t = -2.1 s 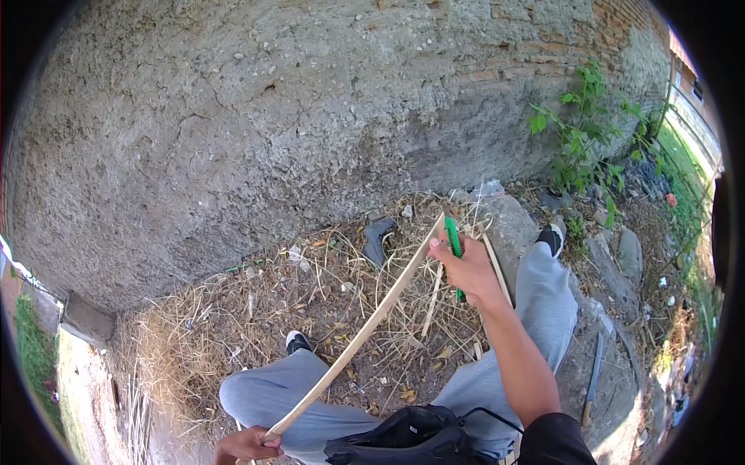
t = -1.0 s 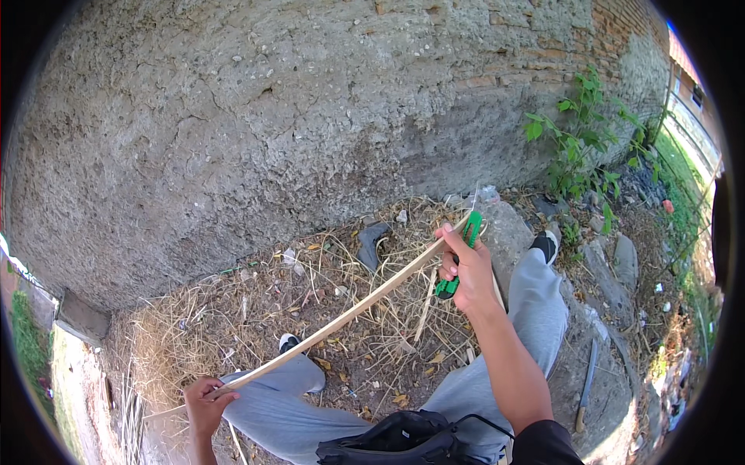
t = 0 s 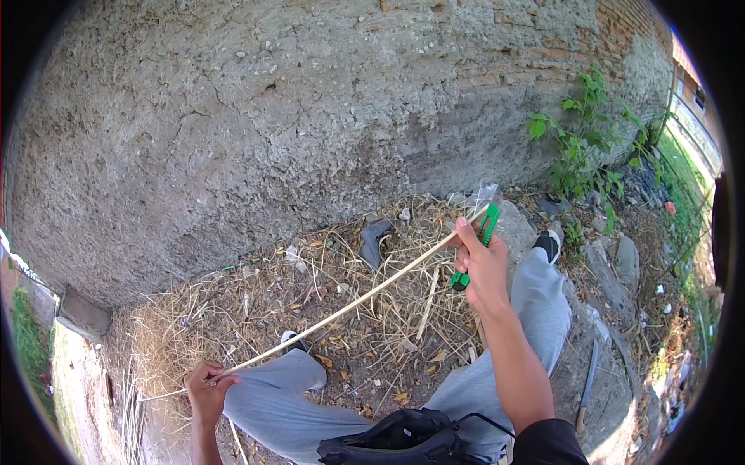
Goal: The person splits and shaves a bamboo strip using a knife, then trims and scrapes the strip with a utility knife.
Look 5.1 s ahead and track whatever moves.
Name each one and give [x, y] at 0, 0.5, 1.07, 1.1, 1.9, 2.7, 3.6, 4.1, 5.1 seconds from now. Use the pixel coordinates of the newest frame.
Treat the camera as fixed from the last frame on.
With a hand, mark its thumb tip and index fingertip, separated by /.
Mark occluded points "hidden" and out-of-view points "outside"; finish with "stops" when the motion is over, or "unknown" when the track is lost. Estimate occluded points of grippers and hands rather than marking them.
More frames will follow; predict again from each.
long flat bamboo strip: [326, 321] [355, 276] [360, 270] [366, 266] [241, 225] [294, 219] [235, 231] [200, 228] [219, 235]
green utility knife: [478, 245] [521, 237] [520, 245] [520, 245] [480, 256] [389, 297] [369, 318] [583, 288] [561, 366]
left hand: [235, 377]/[218, 375] [290, 304]/[279, 296] [309, 299]/[303, 284] [309, 297]/[303, 282] [250, 246]/[266, 240] [316, 272]/[324, 271] [165, 215]/[195, 185] [188, 225]/[212, 214] [222, 244]/[245, 242]
right hand: [465, 221]/[461, 231] [550, 194]/[538, 202] [582, 201]/[562, 192] [581, 201]/[561, 189] [492, 214]/[486, 216] [365, 303]/[372, 292] [349, 322]/[356, 313] [584, 272]/[592, 257] [572, 354]/[580, 344]

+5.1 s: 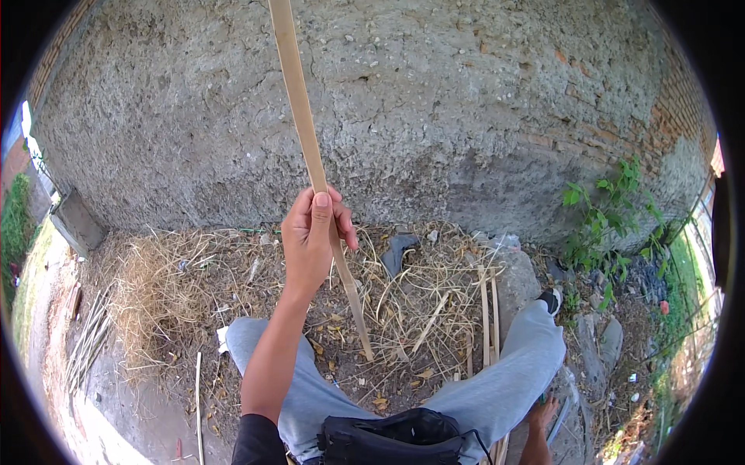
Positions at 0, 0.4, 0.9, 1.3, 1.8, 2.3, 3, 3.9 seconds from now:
long flat bamboo strip: [319, 186] [325, 183] [330, 192] [347, 199] [347, 168] [345, 167] [335, 167] [359, 170]
long dark knife with wooden handle: [560, 422] [552, 430] [562, 441] [626, 359] [405, 285] [385, 287] [377, 289] [396, 294]
left hand: [322, 194]/[338, 201] [326, 190]/[343, 199] [334, 135]/[349, 157] [355, 75]/[353, 132] [351, 151]/[356, 192] [343, 156]/[359, 186] [330, 150]/[345, 181] [356, 149]/[368, 179]
right hand: [543, 405]/[552, 398] [534, 446]/[544, 446] [553, 450]/[555, 450] [615, 390]/[608, 384] [416, 313]/[411, 312] [389, 319]/[389, 320] [382, 316]/[387, 321] [397, 308]/[391, 315]

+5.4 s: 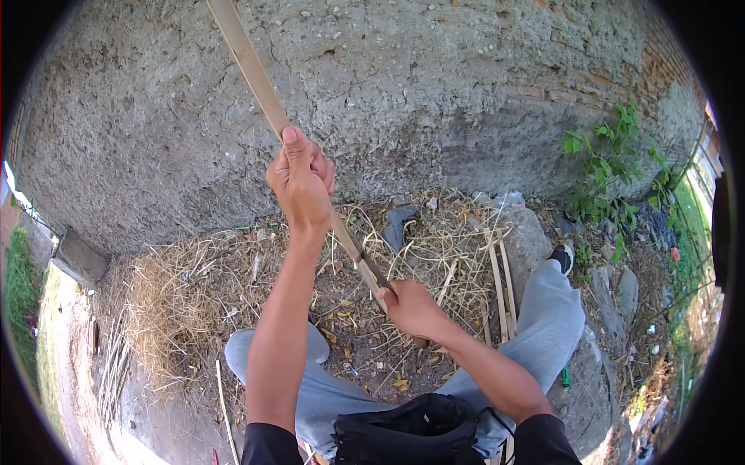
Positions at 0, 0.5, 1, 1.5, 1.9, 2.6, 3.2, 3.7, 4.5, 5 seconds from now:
long flat bamboo strip: [300, 157] [312, 162] [305, 157] [287, 167] [296, 164] [277, 166] [260, 167] [255, 169] [284, 178] [292, 173]
long dark knife with wooden handle: [380, 277] [371, 258] [385, 281] [378, 301] [388, 291] [388, 306] [408, 329] [380, 307] [381, 301] [406, 335]
left hand: [284, 129]/[307, 161] [291, 128]/[316, 164] [287, 127]/[312, 160] [275, 144]/[299, 175] [276, 129]/[301, 162] [261, 143]/[286, 174] [245, 153]/[274, 184] [237, 154]/[263, 182] [256, 144]/[286, 175] [272, 141]/[302, 174]
right hand: [384, 291]/[386, 295] [381, 284]/[381, 287] [389, 302]/[388, 310] [389, 316]/[395, 323] [394, 296]/[387, 308] [392, 322]/[394, 324] [400, 334]/[405, 336] [384, 326]/[382, 335] [385, 324]/[384, 331] [404, 343]/[406, 347]

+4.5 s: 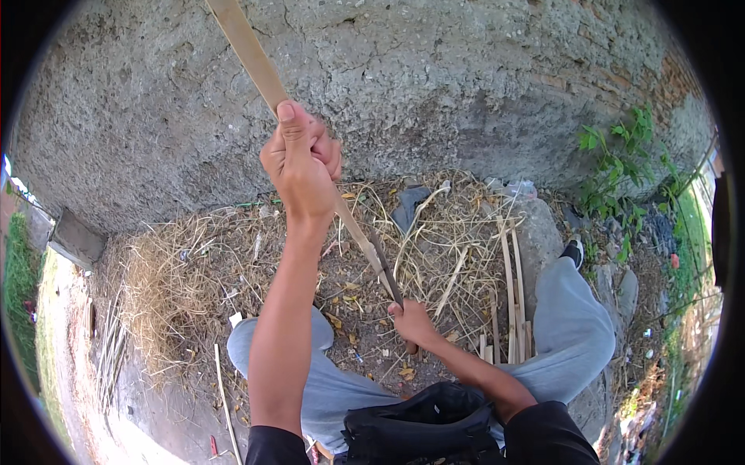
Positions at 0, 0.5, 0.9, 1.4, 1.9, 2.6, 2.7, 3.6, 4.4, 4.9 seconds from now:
long flat bamboo strip: [309, 151] [321, 145] [317, 141] [304, 143] [297, 150] [181, 229] [177, 249] [269, 313] [295, 304] [304, 303]
long dark knife with wooden handle: [393, 288] [415, 324] [390, 278] [427, 321] [397, 295] [427, 323] [423, 327] [619, 381] [593, 405] [607, 408]
left hand: [276, 108]/[310, 148] [299, 105]/[332, 148] [296, 106]/[326, 147] [278, 107]/[311, 149] [277, 110]/[306, 150] [43, 183]/[87, 207] [18, 224]/[51, 241] [122, 390]/[135, 385] [136, 385]/[147, 384] [142, 386]/[150, 385]
right hand: [396, 313]/[395, 320] [412, 331]/[414, 335] [390, 296]/[393, 304] [415, 341]/[420, 340] [399, 314]/[400, 323] [417, 340]/[422, 337] [414, 337]/[418, 338] [609, 368]/[609, 371] [573, 411]/[583, 408] [561, 359]/[574, 346]

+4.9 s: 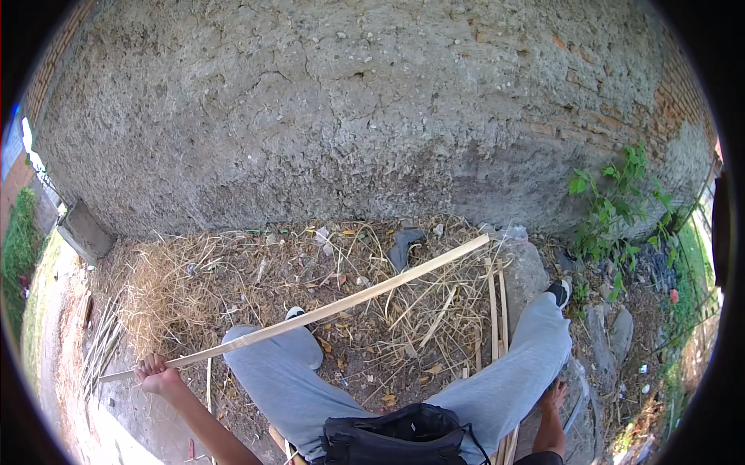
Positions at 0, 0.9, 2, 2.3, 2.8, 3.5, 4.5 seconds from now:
long flat bamboo strip: [297, 321] [316, 321] [399, 240] [398, 242] [425, 235] [388, 264] [402, 250]
green utility knife: [553, 387] [560, 386] [473, 267] [476, 270] [483, 270] [462, 286] [490, 279]
left hand: [135, 370]/[144, 370] [147, 358]/[156, 356] [241, 245]/[254, 243] [267, 233]/[267, 243] [263, 245]/[269, 224] [402, 279]/[406, 267] [386, 276]/[390, 270]
right hand: [544, 392]/[559, 379] [558, 393]/[568, 381] [472, 229]/[466, 225] [483, 234]/[479, 244] [493, 235]/[489, 243] [466, 251]/[464, 262] [501, 242]/[498, 251]

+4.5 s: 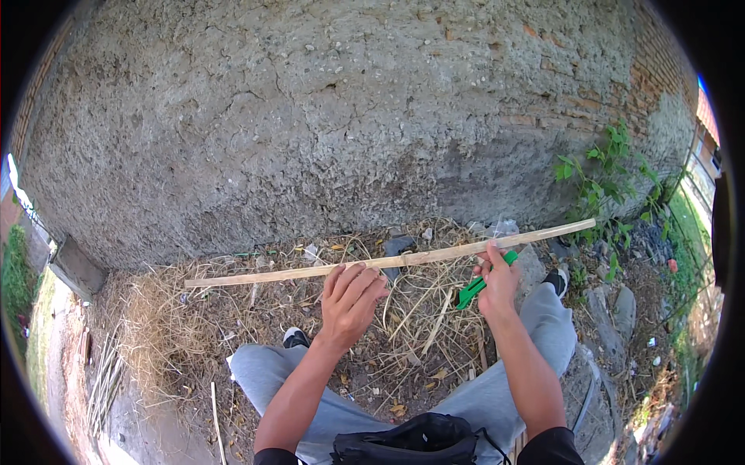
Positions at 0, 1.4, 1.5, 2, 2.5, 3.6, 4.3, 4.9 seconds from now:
long flat bamboo strip: [392, 262] [413, 251] [418, 251] [418, 260] [441, 267] [417, 266] [416, 239] [410, 277]
green utility knife: [485, 280] [500, 272] [501, 272] [519, 267] [516, 262] [513, 262] [495, 263] [444, 283]
left hand: [378, 290]/[382, 284] [383, 294]/[378, 282] [373, 287]/[362, 269] [342, 282]/[340, 264] [348, 290]/[346, 292] [354, 286]/[354, 277] [360, 280]/[349, 288] [398, 307]/[389, 329]
right hand: [492, 242]/[491, 251] [511, 235]/[508, 243] [513, 234]/[509, 243] [533, 229]/[530, 238] [532, 229]/[525, 233] [535, 230]/[528, 236] [505, 232]/[500, 231] [436, 283]/[443, 277]

